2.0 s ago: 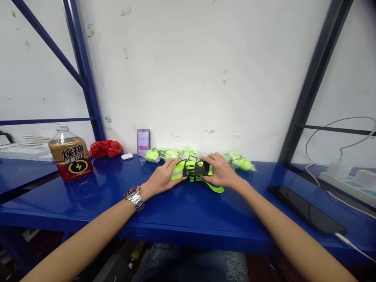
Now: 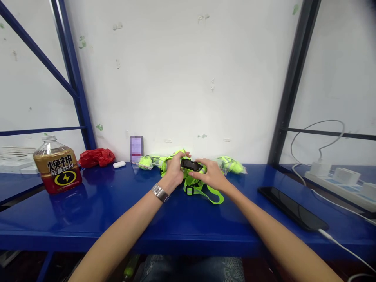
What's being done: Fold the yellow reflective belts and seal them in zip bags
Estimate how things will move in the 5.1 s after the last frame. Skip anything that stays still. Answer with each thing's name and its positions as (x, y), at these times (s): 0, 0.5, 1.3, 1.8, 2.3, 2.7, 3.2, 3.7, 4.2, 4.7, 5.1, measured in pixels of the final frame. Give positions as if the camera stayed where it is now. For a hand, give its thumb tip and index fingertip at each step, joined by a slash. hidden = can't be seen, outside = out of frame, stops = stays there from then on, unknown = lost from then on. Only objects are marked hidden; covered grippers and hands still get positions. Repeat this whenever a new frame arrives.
yellow reflective belt with black buckle: (193, 174) (192, 168) (192, 170) (197, 172) (191, 174) (189, 178) (190, 181) stops
left hand: (187, 154)/(185, 152) (182, 149)/(180, 151) (187, 157)/(184, 157) (192, 165)/(189, 161) (178, 169)/(178, 161) (175, 185)/(184, 182) (184, 195)/(180, 200) (187, 195)/(185, 202) (182, 186)/(185, 189) unknown
right hand: (189, 173)/(192, 163) (180, 180)/(177, 180) (199, 157)/(185, 161) (200, 160)/(203, 158) (197, 166)/(198, 166) (191, 187)/(185, 183) (182, 206)/(189, 206) (184, 210)/(187, 208) (186, 205)/(188, 199) (184, 203)/(176, 179) (185, 205)/(182, 184)

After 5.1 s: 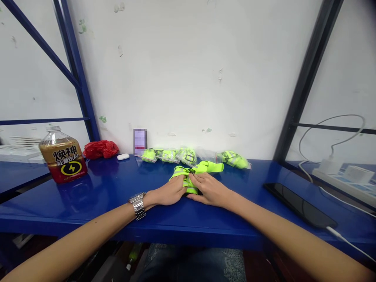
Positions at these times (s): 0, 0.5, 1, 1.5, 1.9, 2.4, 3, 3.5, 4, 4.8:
yellow reflective belt with black buckle: (194, 175) (193, 175) (195, 178) (198, 180) (193, 179) (192, 179) (194, 174) (193, 181) stops
left hand: (187, 187)/(189, 188) (189, 197)/(188, 184) (189, 195)/(194, 182) (188, 195)/(193, 182) (190, 199)/(192, 186) (190, 199)/(191, 178) (190, 191)/(191, 184) (188, 190)/(195, 180) (189, 180)/(190, 178) (183, 179)/(188, 177)
right hand: (189, 198)/(186, 177) (190, 197)/(192, 190) (204, 200)/(191, 180) (221, 196)/(208, 182) (198, 174)/(193, 174) (190, 201)/(186, 183) (191, 190)/(191, 184) (195, 186)/(194, 189) (194, 177)/(202, 188) (189, 191)/(194, 184)

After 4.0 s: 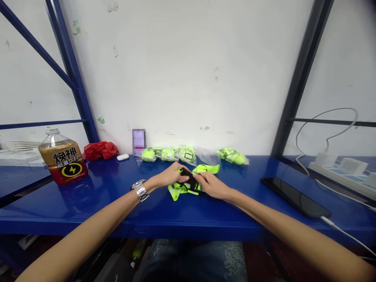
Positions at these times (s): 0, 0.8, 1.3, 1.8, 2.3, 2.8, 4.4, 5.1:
left hand: (188, 177)/(189, 176) (183, 177)/(187, 174) (190, 185)/(194, 174) (187, 190)/(190, 178) (191, 177)/(188, 178) (187, 196)/(190, 179) (189, 172)/(187, 170) (196, 188)/(191, 173)
right hand: (193, 174)/(201, 184) (189, 188)/(194, 181) (194, 182)/(199, 184) (199, 183)/(193, 180) (195, 188)/(194, 185) (197, 185)/(192, 178) (190, 191)/(188, 167) (191, 183)/(192, 172)

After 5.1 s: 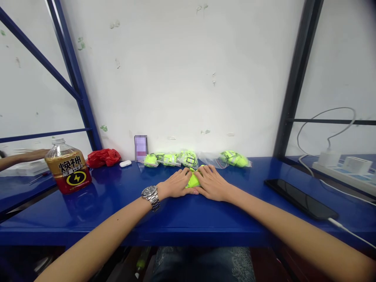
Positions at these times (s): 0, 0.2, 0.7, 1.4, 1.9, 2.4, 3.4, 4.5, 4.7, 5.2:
yellow reflective belt with black buckle: (193, 181) (194, 179) (194, 187) (192, 181) (193, 178) (190, 175) (201, 169) (201, 170) (201, 170) (199, 173)
left hand: (199, 192)/(193, 178) (197, 190)/(192, 178) (195, 189)/(183, 188) (191, 173)/(192, 172) (191, 190)/(188, 178) (189, 183)/(186, 175) (214, 181)/(204, 159) (209, 183)/(197, 165) (209, 183)/(197, 165) (195, 180)/(197, 167)
right hand: (194, 188)/(195, 176) (197, 185)/(194, 175) (197, 186)/(193, 182) (194, 172)/(195, 173) (196, 167)/(194, 169) (186, 174)/(190, 163) unknown

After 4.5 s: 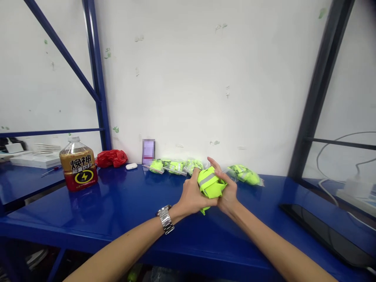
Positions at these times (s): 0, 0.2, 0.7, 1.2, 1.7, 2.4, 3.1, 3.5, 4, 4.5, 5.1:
yellow reflective belt with black buckle: (210, 185) (211, 185) (207, 186) (207, 188) (209, 192) (212, 193) (211, 183) (233, 167) (244, 162) (245, 160) (236, 164)
clear zip bag: (221, 174) (221, 174) (221, 174) (221, 174) (221, 174) (221, 174) (221, 174) (221, 174) (227, 176) (231, 179) (208, 193)
left hand: (219, 201)/(206, 178) (219, 200)/(206, 179) (202, 194)/(205, 180) (194, 191)/(203, 185) (199, 192)/(206, 189) (207, 196)/(212, 190) (201, 190)/(213, 173) (207, 178)/(210, 167) (227, 186)/(230, 185) (229, 186)/(229, 186) (214, 206)/(212, 179)
right hand: (216, 171)/(211, 158) (216, 172)/(210, 160) (210, 171)/(209, 179) (203, 197)/(201, 182) (207, 202)/(202, 185) (209, 201)/(207, 182) (203, 186)/(211, 176) (228, 164)/(237, 161) (240, 158)/(250, 157) (243, 157)/(252, 156) (234, 163)/(240, 158)

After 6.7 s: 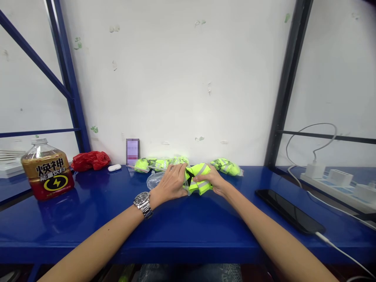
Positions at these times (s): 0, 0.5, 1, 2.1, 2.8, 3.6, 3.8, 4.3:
yellow reflective belt with black buckle: (199, 179) (195, 180) (195, 177) (196, 175) (194, 183) (192, 183) (190, 184) (186, 178)
clear zip bag: (167, 181) (167, 181) (171, 178) (173, 175) (172, 182) (171, 183) (169, 182) (169, 178)
left hand: (188, 189)/(190, 166) (188, 188)/(190, 162) (193, 192)/(195, 161) (189, 182)/(190, 175) (189, 198)/(194, 171) (189, 200)/(190, 168) (186, 200)/(188, 169) (191, 202)/(193, 168)
right hand: (195, 180)/(196, 170) (188, 181)/(195, 171) (188, 178)/(197, 169) (191, 176)/(198, 168) (186, 180)/(193, 173) (187, 184)/(193, 174) (186, 190)/(193, 177) (184, 186)/(192, 178)

